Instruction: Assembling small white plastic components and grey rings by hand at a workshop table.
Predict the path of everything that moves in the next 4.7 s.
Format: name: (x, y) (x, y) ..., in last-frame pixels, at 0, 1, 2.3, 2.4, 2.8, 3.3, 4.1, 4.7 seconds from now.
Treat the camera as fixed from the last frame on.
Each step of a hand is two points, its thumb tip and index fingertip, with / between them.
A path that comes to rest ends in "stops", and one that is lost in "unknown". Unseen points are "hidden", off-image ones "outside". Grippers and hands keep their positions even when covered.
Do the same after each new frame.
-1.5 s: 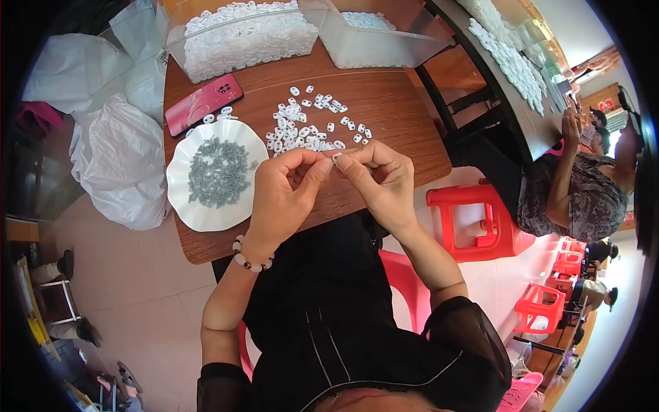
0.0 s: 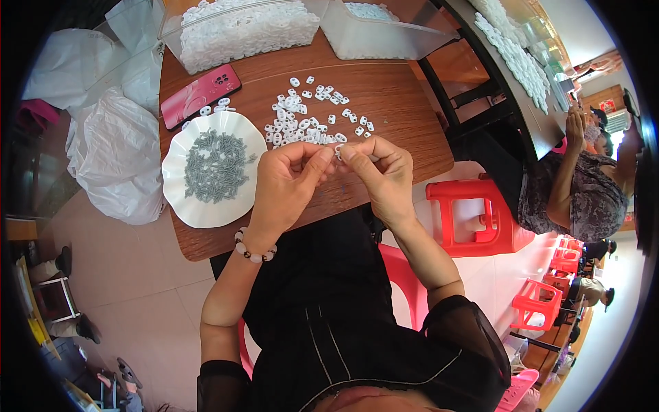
small white plastic insert: (339, 151) (342, 152) (332, 166) (328, 168) (328, 164) (344, 148) (340, 146) (338, 145)
right hand: (347, 153)/(343, 155) (351, 154)/(346, 156) (339, 171)/(342, 165) (336, 175)/(336, 167) (336, 170)/(337, 162) (350, 155)/(347, 149) (345, 149)/(348, 143) (343, 151)/(349, 146)

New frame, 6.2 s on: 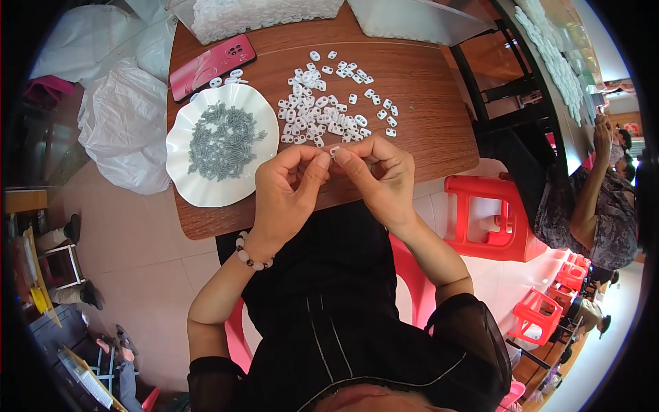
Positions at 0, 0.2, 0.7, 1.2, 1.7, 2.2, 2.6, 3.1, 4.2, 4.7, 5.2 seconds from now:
small white plastic insert: (335, 151) (333, 153) (336, 151) (332, 151) (332, 155) (335, 151) (354, 148) (410, 135) (399, 133) (378, 141) (376, 149)
white oval plastic housing: hidden hidden hidden hidden hidden hidden hidden hidden (355, 121) (354, 145) (352, 158)
small grey metal spring: hidden hidden hidden hidden hidden hidden (346, 152) (401, 137) (390, 136) (370, 148) (368, 155)
left hand: (326, 159)/(330, 160) (326, 161)/(329, 162) (320, 152)/(331, 158) (318, 154)/(327, 158) (322, 158)/(329, 157) (314, 153)/(328, 162) (312, 151)/(321, 151) (346, 148)/(342, 131) (355, 126)/(354, 123) (348, 142)/(358, 147) (347, 158)/(351, 143)
right hand: (342, 155)/(340, 155) (340, 158)/(338, 158) (345, 150)/(340, 154) (343, 150)/(336, 153) (339, 154)/(335, 157) (346, 148)/(338, 154) (368, 144)/(359, 149) (418, 134)/(409, 139) (410, 131)/(401, 136) (390, 140)/(380, 146) (387, 147)/(375, 150)

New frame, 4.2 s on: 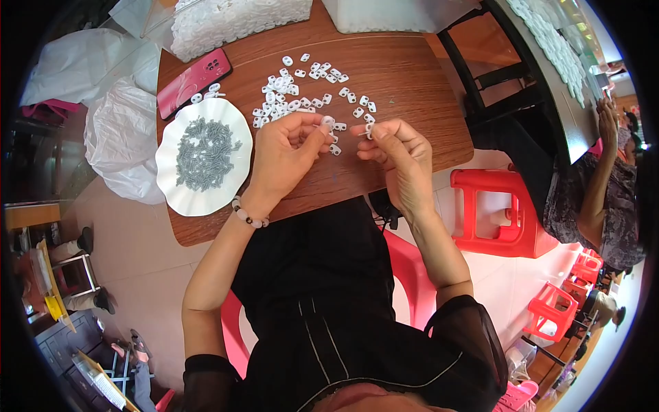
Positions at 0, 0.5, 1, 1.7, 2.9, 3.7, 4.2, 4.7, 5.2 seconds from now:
small white plastic insert: (370, 131) (346, 142) (346, 150) (346, 156) (335, 169) (330, 173) (329, 173) (326, 176) (330, 189)
white oval plastic housing: (327, 123) (324, 148) (324, 161) (325, 163) (309, 174) (313, 175) (313, 174) (317, 177) (319, 189)
small grey metal spring: (360, 135) (338, 149) (338, 157) (339, 161) (326, 171) (322, 175) (321, 175) hidden hidden
left hand: (327, 128)/(328, 124) (316, 146)/(330, 149) (317, 161)/(323, 146) (319, 166)/(322, 155) (300, 177)/(311, 167) (303, 178)/(312, 169) (303, 177)/(313, 169) (308, 182)/(312, 171) (307, 188)/(316, 179)
right hand: (381, 127)/(373, 133) (359, 139)/(350, 146) (357, 147)/(345, 151) (358, 151)/(347, 160) (341, 170)/(338, 169) (337, 173)/(341, 178) (337, 174)/(340, 179) (332, 177)/(337, 182) (329, 195)/(327, 178)

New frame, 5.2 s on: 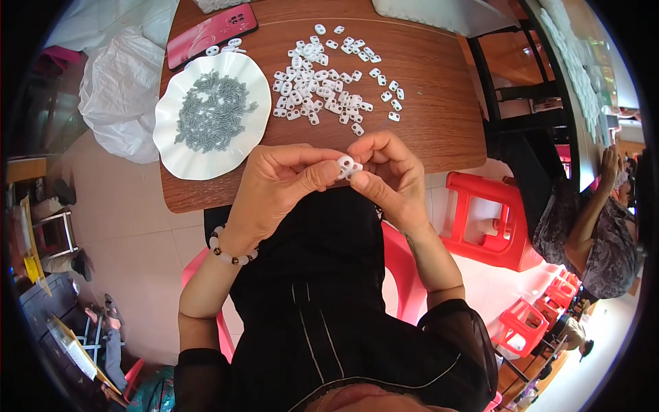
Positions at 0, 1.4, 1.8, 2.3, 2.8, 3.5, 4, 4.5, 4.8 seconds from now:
small white plastic insert: (355, 169) (360, 181) stops
white oval plastic housing: (345, 167) (352, 176) (352, 177) (353, 176) (354, 179) (355, 179) stops
left hand: (333, 165)/(342, 156) (346, 172)/(349, 181) (345, 173)/(350, 180) (347, 174)/(351, 184) (349, 177)/(355, 183) (350, 177)/(356, 182) (352, 177)/(355, 187) (348, 177)/(348, 191) (352, 178)/(354, 188)
right hand: (354, 176)/(353, 157) (354, 196)/(335, 155) (353, 196)/(336, 159) (352, 196)/(337, 160) (347, 198)/(338, 163) (346, 195)/(339, 164) stops

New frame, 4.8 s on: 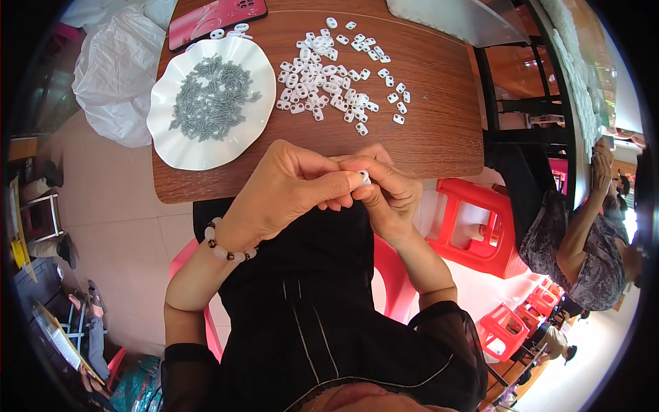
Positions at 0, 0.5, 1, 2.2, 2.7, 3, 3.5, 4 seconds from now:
white oval plastic housing: (362, 177) (362, 176) (358, 176) (362, 168) (354, 151) (361, 143) (370, 133) (370, 130)
left hand: (359, 180)/(358, 190) (355, 177)/(354, 192) (352, 175)/(348, 194) (353, 161)/(357, 183) (347, 145)/(351, 164) (353, 138)/(358, 148) (362, 130)/(366, 138) (364, 125)/(368, 136)
right hand: (350, 193)/(344, 162) (349, 189)/(346, 161) (345, 189)/(341, 158) (358, 177)/(344, 146) (357, 161)/(341, 129) (365, 151)/(348, 122) (377, 141)/(358, 115) (383, 134)/(360, 113)

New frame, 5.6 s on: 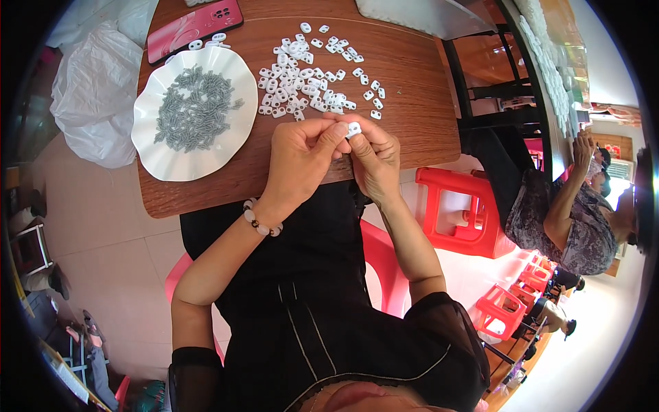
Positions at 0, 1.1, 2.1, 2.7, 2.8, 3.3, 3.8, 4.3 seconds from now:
right hand: (358, 136)/(341, 116) (361, 136)/(338, 113) (361, 127)/(335, 109) (360, 123)/(338, 108) (360, 122)/(339, 109) (362, 117)/(337, 111) (360, 119)/(335, 112) (352, 121)/(332, 112)

